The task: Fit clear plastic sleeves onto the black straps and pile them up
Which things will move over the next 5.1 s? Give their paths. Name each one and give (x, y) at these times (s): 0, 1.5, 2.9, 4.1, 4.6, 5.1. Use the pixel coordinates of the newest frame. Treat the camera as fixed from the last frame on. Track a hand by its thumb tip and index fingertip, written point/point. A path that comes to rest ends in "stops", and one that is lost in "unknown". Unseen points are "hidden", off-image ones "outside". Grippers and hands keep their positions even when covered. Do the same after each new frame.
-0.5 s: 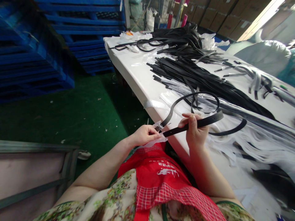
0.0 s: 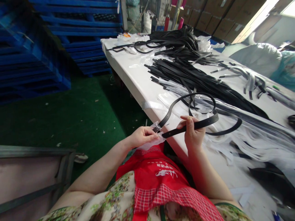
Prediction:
black strap: (177, 100) (185, 115) (188, 101) (161, 112) (198, 40) (238, 25)
black strap: (206, 122) (190, 118) (190, 104) (161, 112) (200, 40) (241, 24)
clear plastic sleeve: (152, 142) (152, 155) (155, 145) (151, 132) (150, 129) (162, 120)
left hand: (160, 138)/(159, 141) (171, 138)/(166, 147) (174, 126)/(170, 136) (154, 125)/(156, 132) (175, 97)/(175, 108) (248, 32)/(219, 79)
right hand: (189, 118)/(182, 118) (176, 122)/(170, 133) (186, 99)/(180, 110) (173, 76)/(163, 89) (195, 5)/(168, 51) unknown

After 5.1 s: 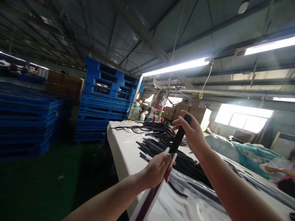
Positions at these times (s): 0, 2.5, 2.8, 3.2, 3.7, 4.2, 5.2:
black strap: (177, 141) (204, 183) (232, 203) (229, 202) (229, 202) hidden hidden
black strap: (178, 141) (204, 183) (232, 203) (229, 202) (229, 202) hidden hidden
clear plastic sleeve: (147, 200) (216, 190) (239, 208) (218, 196) stops
left hand: (171, 151)/(174, 164) (150, 153)/(149, 145) (180, 185)/(181, 172) outside outside outside outside

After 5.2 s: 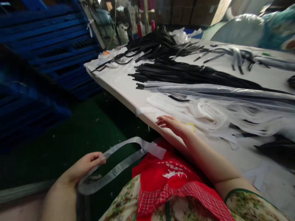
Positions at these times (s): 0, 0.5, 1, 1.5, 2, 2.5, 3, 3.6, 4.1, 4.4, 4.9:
clear plastic sleeve: (118, 147) (146, 147) (152, 155) (154, 154) (160, 144) (163, 145) (157, 144) (159, 142) (151, 138) (150, 136) (142, 131)
left hand: (106, 158)/(104, 165) (150, 154)/(146, 156) (153, 138)/(158, 140) (158, 137)/(159, 149) (166, 139)/(164, 130) (161, 150)/(162, 150) (161, 132)/(162, 133) (162, 135)/(161, 135) (153, 135)/(148, 136) (153, 134)/(154, 134) (147, 130)/(150, 135)
right hand: (160, 119)/(157, 121) (151, 145)/(143, 147) (148, 156)/(144, 163) (156, 146)/(150, 149) (152, 156)/(149, 159) (165, 139)/(159, 141) (156, 153)/(152, 157) (160, 142)/(159, 148) (154, 142)/(153, 147) (152, 138)/(151, 143) (169, 100)/(169, 100)

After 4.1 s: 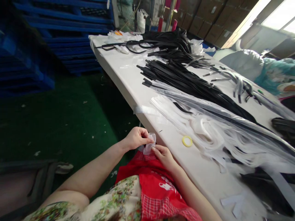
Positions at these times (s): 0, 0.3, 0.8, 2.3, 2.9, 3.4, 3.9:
clear plastic sleeve: (150, 144) (149, 140) (142, 132) (166, 108) hidden hidden (64, 110)
clear plastic sleeve: hidden hidden hidden (174, 111) hidden hidden (22, 192)
left hand: (154, 142)/(148, 141) (155, 140)/(154, 140) (149, 134)/(149, 139) (172, 109)/(174, 107) unknown
right hand: (152, 148)/(148, 152) (151, 144)/(147, 147) (175, 107)/(174, 107) (181, 111)/(182, 114) (187, 122)/(189, 115) (191, 119)/(194, 112) (177, 121)/(181, 114)

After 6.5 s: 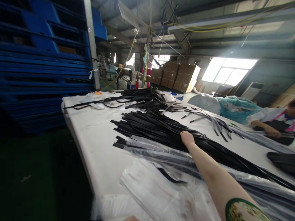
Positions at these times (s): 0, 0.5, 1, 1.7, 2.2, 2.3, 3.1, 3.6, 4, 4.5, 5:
pair of black straps: (182, 132) (156, 137) outside outside outside outside outside outside outside outside outside
right hand: (183, 135)/(180, 136) (160, 145)/(163, 146) outside unknown

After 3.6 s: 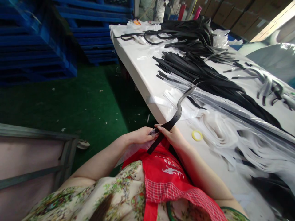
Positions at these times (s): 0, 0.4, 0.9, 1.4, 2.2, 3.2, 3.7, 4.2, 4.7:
clear plastic sleeve: (147, 138) (148, 138) (148, 137) (149, 138) (148, 141) (151, 130) (155, 131) (158, 133) (161, 135)
clear plastic sleeve: (136, 149) (141, 144) (141, 144) (141, 144) (145, 144) (150, 133) (154, 134) (157, 135) (160, 136)
pair of black straps: (179, 109) (186, 108) (186, 110) (180, 106) (177, 104) (187, 96) (188, 101) (189, 106) (190, 111)
left hand: (161, 136)/(155, 141) (157, 138)/(153, 138) (157, 141)/(155, 139) (157, 141)/(156, 139) (162, 131)/(161, 138) (163, 127)/(157, 134) unknown
right hand: (159, 127)/(155, 126) (189, 117)/(175, 123) (192, 119)/(177, 122) unknown

